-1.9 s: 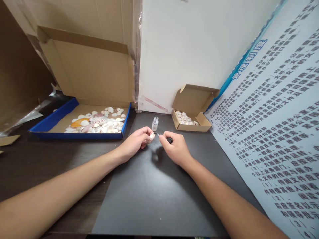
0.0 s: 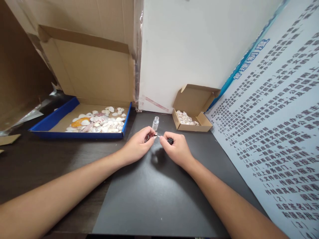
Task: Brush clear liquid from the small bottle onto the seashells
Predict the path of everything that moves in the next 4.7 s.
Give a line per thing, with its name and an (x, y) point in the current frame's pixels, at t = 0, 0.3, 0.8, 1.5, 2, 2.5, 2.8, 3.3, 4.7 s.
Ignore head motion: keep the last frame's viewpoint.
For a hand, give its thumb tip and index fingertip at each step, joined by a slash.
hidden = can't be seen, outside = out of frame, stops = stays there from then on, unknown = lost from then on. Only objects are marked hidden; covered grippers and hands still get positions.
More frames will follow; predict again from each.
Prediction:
small brush with black cap handle: (165, 139) (165, 139) (166, 138) (166, 140) (166, 138) (165, 139) (165, 139) (165, 138) (159, 138)
left hand: (156, 137)/(155, 138) (157, 138)/(155, 139) (156, 137)/(153, 137) (151, 138)/(152, 137) (156, 138)/(154, 138) (155, 137)/(152, 137) (153, 137)/(152, 136) (150, 136)/(150, 135) (147, 132)/(147, 132)
right hand: (161, 138)/(168, 146) (161, 138)/(168, 146) (161, 137)/(169, 146) (161, 138)/(169, 146) (161, 138)/(168, 146) (162, 139)/(167, 147) (162, 138)/(166, 144) (168, 136)/(169, 143) (157, 140)/(162, 139)

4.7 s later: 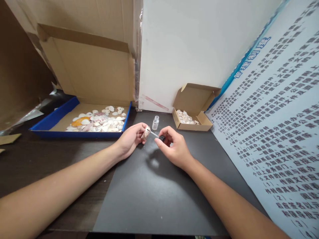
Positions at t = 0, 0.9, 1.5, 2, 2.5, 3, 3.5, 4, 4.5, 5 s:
right hand: (157, 139)/(162, 138) (157, 140)/(162, 139) (156, 141)/(159, 139) (155, 144)/(159, 144) (156, 141)/(159, 140) stops

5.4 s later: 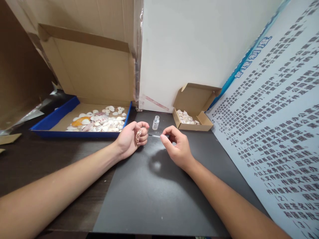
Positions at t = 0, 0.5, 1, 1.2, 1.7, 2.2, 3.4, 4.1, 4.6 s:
white and brown speckled seashell: (139, 135) (144, 136) (149, 133) stops
left hand: (143, 130)/(146, 128) (146, 137)/(147, 130) (154, 137)/(151, 132) (153, 137)/(150, 134) (152, 140)/(150, 134) (154, 135)/(149, 134) (149, 135)/(149, 132) (150, 131)/(150, 130) (152, 132)/(149, 132)
right hand: (162, 136)/(164, 139) (163, 135)/(165, 139) (160, 136)/(168, 135) stops

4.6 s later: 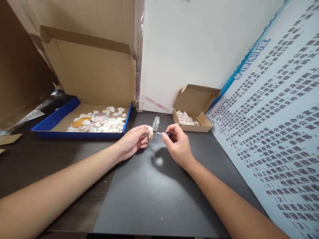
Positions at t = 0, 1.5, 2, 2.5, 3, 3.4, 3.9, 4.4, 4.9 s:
white and brown speckled seashell: (151, 132) (147, 125) (147, 125) (147, 126) (147, 126) (147, 130) (146, 129) (146, 131) (148, 132)
left hand: (152, 133)/(150, 133) (149, 129)/(146, 127) (150, 130)/(146, 128) (149, 130)/(146, 128) (150, 130)/(145, 128) (146, 133)/(146, 130) (145, 133)/(145, 131) (144, 134)/(143, 132) (150, 128)/(147, 132)

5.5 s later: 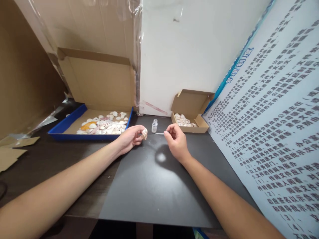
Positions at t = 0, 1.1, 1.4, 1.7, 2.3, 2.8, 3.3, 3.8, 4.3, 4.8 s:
small brush with black cap handle: (165, 134) (160, 114) (159, 115) (170, 111) (166, 130) (158, 135) (159, 136) (158, 139) (159, 137) (158, 139)
left hand: (147, 130)/(144, 133) (149, 129)/(152, 124) (150, 128)/(152, 124) (149, 128)/(151, 124) (143, 132)/(147, 127) stops
right hand: (164, 132)/(168, 133) (158, 114)/(160, 115) (157, 114)/(159, 115) (170, 108)/(172, 109) (167, 126)/(167, 129) (158, 133)/(160, 134) (158, 135)/(161, 135) (157, 138)/(160, 139) (157, 137)/(160, 137) (156, 140)/(159, 140)

